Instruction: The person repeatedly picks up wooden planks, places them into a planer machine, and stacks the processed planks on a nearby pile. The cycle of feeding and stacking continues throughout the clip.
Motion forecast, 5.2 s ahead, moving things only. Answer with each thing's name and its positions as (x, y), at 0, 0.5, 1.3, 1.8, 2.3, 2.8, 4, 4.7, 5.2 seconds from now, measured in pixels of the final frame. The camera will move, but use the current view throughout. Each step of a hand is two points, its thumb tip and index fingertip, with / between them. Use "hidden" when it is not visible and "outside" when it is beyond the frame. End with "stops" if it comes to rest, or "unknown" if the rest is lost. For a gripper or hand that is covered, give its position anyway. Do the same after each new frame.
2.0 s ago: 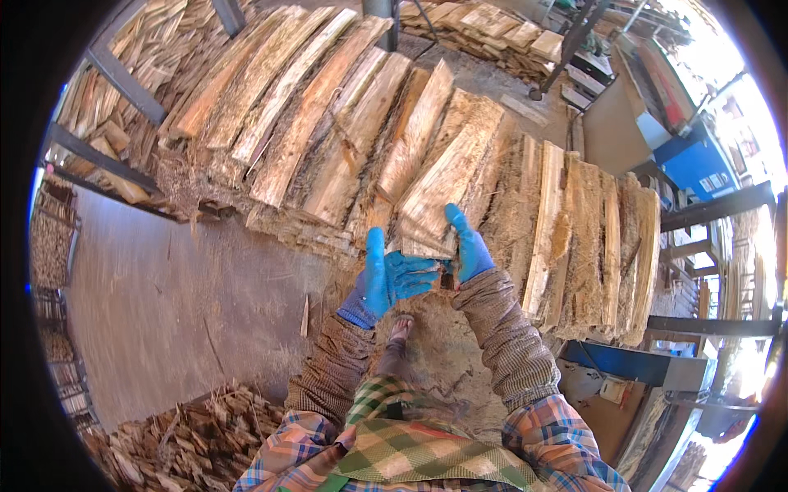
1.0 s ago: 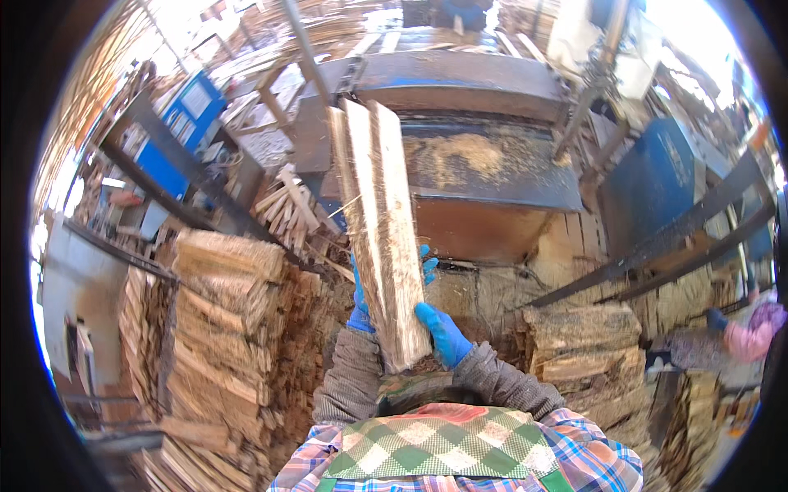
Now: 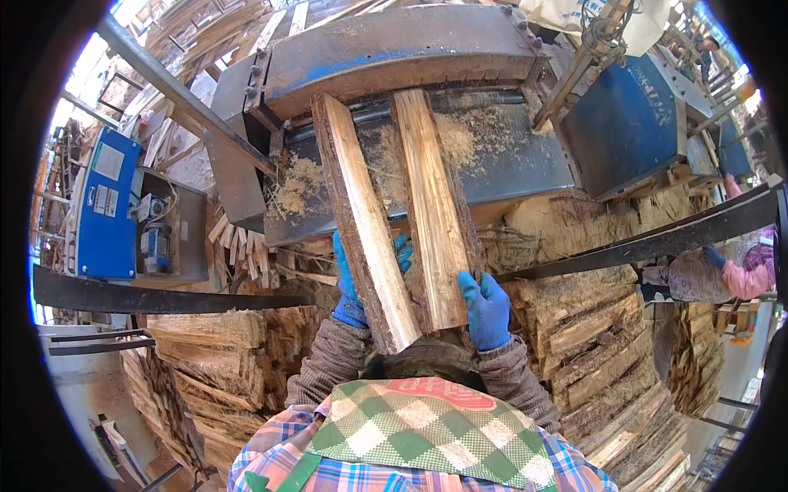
bundle of wooden planks: (363, 221) (359, 229) (300, 239) (301, 233) (302, 233) (340, 251) (365, 207) (353, 118) hidden
wooden plank: (435, 209) (420, 160) hidden hidden hidden hidden hidden hidden hidden
wide wooden plank: hidden hidden (365, 232) (344, 219) (339, 162) hidden hidden hidden hidden
thin bark strip: hidden (420, 119) (396, 208) (378, 210) (369, 107) hidden hidden hidden hidden
left hand: (336, 241)/(384, 231) (333, 250)/(381, 233) (273, 261)/(308, 238) (275, 259)/(304, 241) (276, 254)/(310, 237) (331, 278)/(313, 258) (385, 316)/(353, 272) (384, 355)/(371, 346) outside
right hand: (465, 274)/(468, 292) (453, 175)/(461, 158) (395, 281)/(401, 261) (370, 273)/(383, 254) (376, 163)/(390, 149) (377, 319)/(386, 285) (410, 255)/(411, 234) (389, 145)/(398, 131) (305, 464)/(285, 448)

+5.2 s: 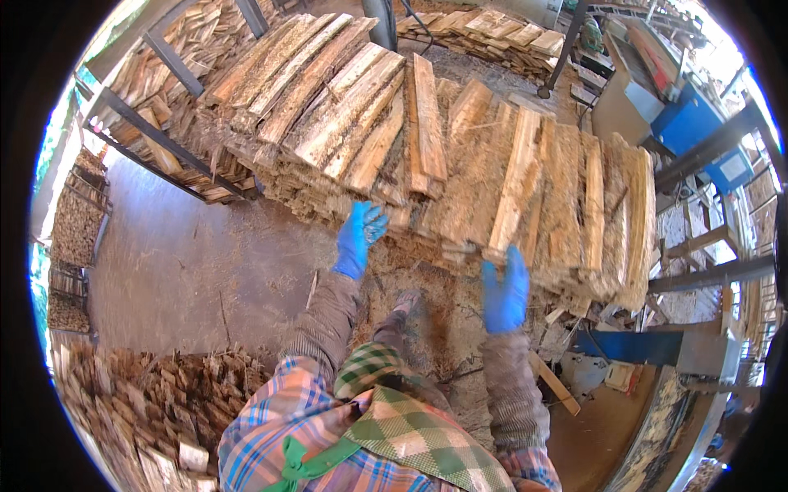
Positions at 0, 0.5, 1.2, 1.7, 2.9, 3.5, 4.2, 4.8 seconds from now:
narrow orange wooden plank: (427, 121) (439, 106) (640, 400) outside outside hidden hidden hidden
knotty wooden plank: hidden hidden (630, 389) (611, 452) (621, 447) (599, 485) outside hidden
left hand: (357, 204)/(367, 204) (427, 171)/(449, 185) (604, 421)/(600, 426) (601, 458)/(593, 455) (610, 452)/(603, 449) (591, 482)/(581, 479) (660, 398)/(672, 379) (657, 418)/(668, 394)
right hand: (488, 264)/(512, 248) (448, 166)/(470, 156) (518, 452)/(561, 454) outside outside outside outside outside

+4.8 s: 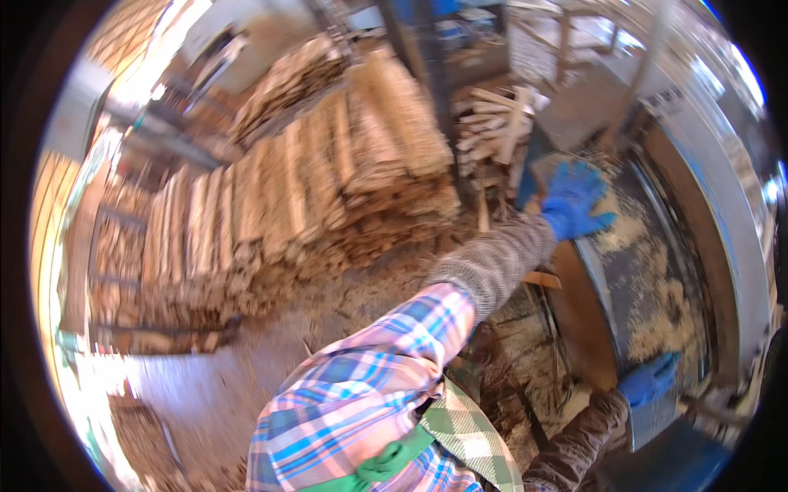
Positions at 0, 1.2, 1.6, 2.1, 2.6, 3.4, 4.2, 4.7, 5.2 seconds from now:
bundle of wooden planks: hidden (210, 222) (204, 214) (198, 192) (258, 148) (548, 288) (575, 267) (564, 237) (567, 254)
wooden plank: hidden hidden hidden hidden hidden hidden (616, 335) (662, 295) hidden
left hand: (609, 216)/(602, 182) (201, 259)/(214, 267) (199, 237)/(210, 237) (190, 210)/(207, 190) (241, 198)/(289, 178) (533, 234)/(556, 282) (558, 240)/(569, 271) (540, 232)/(552, 241) (531, 217)/(549, 240)
right hand: (660, 359)/(678, 359) (217, 230)/(232, 229) (200, 229)/(224, 213) (202, 199)/(202, 183) (275, 232)/(306, 156) (489, 357)/(500, 345) (567, 370)/(592, 376) (650, 324)/(667, 329) (641, 312)/(656, 316)

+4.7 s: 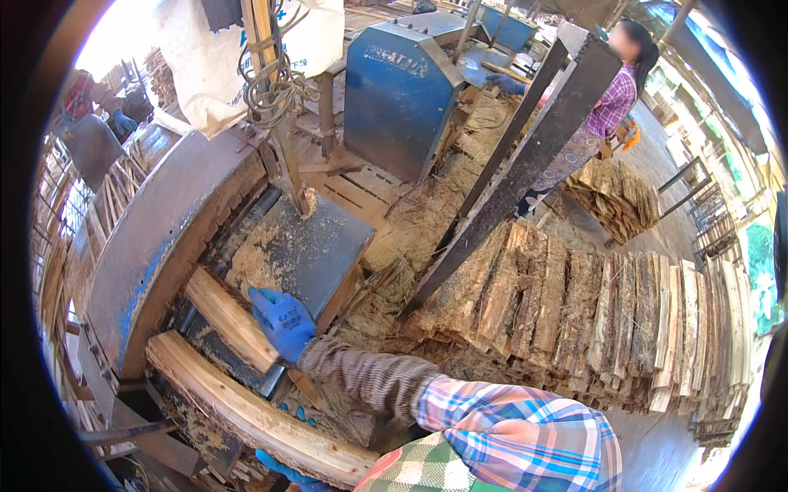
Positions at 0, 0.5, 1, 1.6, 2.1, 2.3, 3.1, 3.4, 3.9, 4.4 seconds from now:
bundle of wooden planks: (252, 418) (261, 415) (270, 439) (247, 427) (237, 433) (242, 434) (276, 447) (242, 440) (245, 437) (257, 415)
wide wooden plank: hidden hidden (283, 405) (262, 373) (208, 323) (187, 305) hidden hidden hidden hidden
wide wooden plank: hidden hidden hidden hidden hidden hidden (289, 406) (258, 409) (228, 390) (176, 335)
left hand: (263, 446)/(262, 422) (259, 462)/(263, 432) (275, 467)/(279, 433) (250, 459)/(254, 430) (255, 440)/(252, 421) (255, 445)/(247, 427) (269, 470)/(273, 436) (246, 463)/(236, 437) (248, 464)/(246, 438) (260, 437)/(246, 425)
right hand: (258, 313)/(252, 290) (254, 334)/(249, 308) (357, 413)/(342, 390) (324, 383)/(312, 366) (246, 323)/(243, 302) (240, 323)/(237, 303) (343, 415)/(330, 387) (307, 417)/(296, 390) (260, 385)/(252, 363) (225, 348)/(224, 325)

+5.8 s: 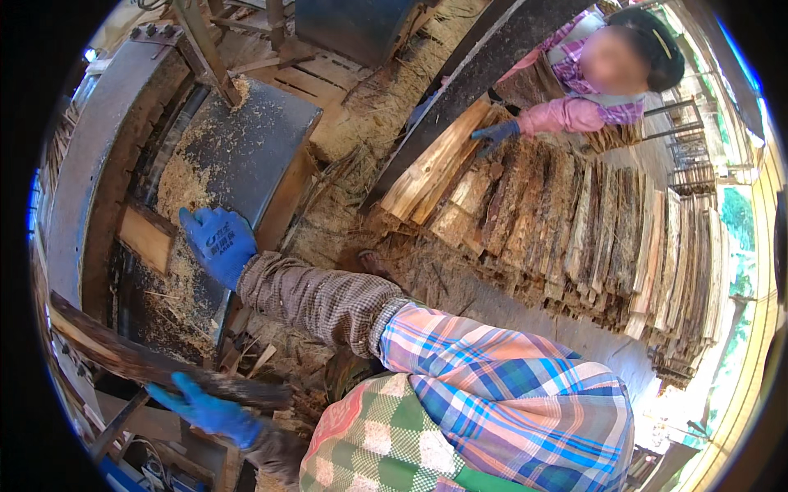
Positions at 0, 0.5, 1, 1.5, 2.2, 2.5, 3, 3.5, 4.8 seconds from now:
large bundle of wooden planks: hidden hidden outside outside outside outside outside outside (453, 481)
left hand: (172, 377)/(149, 383) (101, 364)/(89, 374) (467, 446)/(474, 449) outside outside outside (520, 472)/(511, 465) (513, 484)/(501, 475) (464, 488)/(449, 473)
right hand: (198, 242)/(192, 213) (187, 211)/(185, 186) (206, 252)/(194, 233) (473, 468)/(471, 458) (472, 490)/(455, 480) (467, 491)/(456, 484) (466, 490)/(451, 484) (449, 488)/(453, 482) (453, 470)/(450, 463)

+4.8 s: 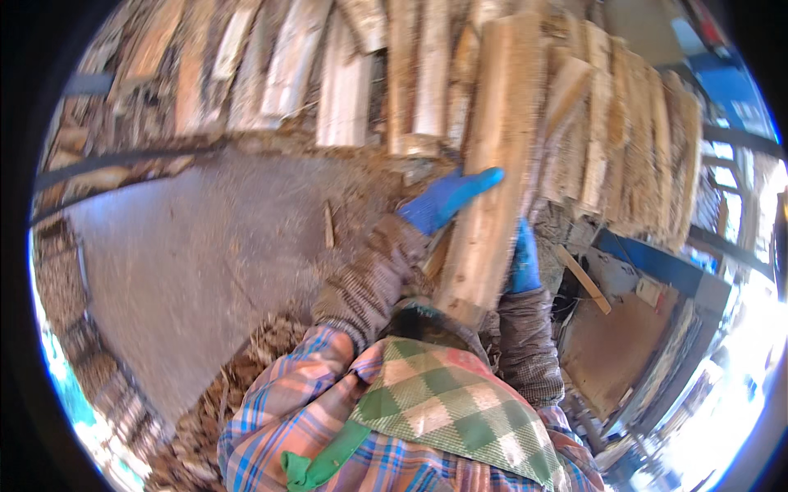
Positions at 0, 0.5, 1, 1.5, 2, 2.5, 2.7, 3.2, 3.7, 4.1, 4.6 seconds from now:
large bundle of wooden planks: (499, 172) (670, 292) (664, 359) hidden hidden hidden hidden hidden hidden hidden hidden
orange wooden plank: hidden hidden (672, 377) (647, 381) (638, 408) (637, 409) (642, 407) (658, 401) hidden hidden hidden
left hand: (499, 177)/(496, 183) (609, 315)/(607, 282) unknown
right hand: (516, 222)/(499, 209) (611, 363)/(628, 335) (650, 365)/(644, 367) (607, 395)/(607, 395) (605, 416)/(607, 415) (607, 413)/(610, 416) (620, 410)/(622, 413) (641, 406)/(640, 407) (613, 402)/(613, 407) (610, 411)/(611, 414) (638, 409)/(637, 410)

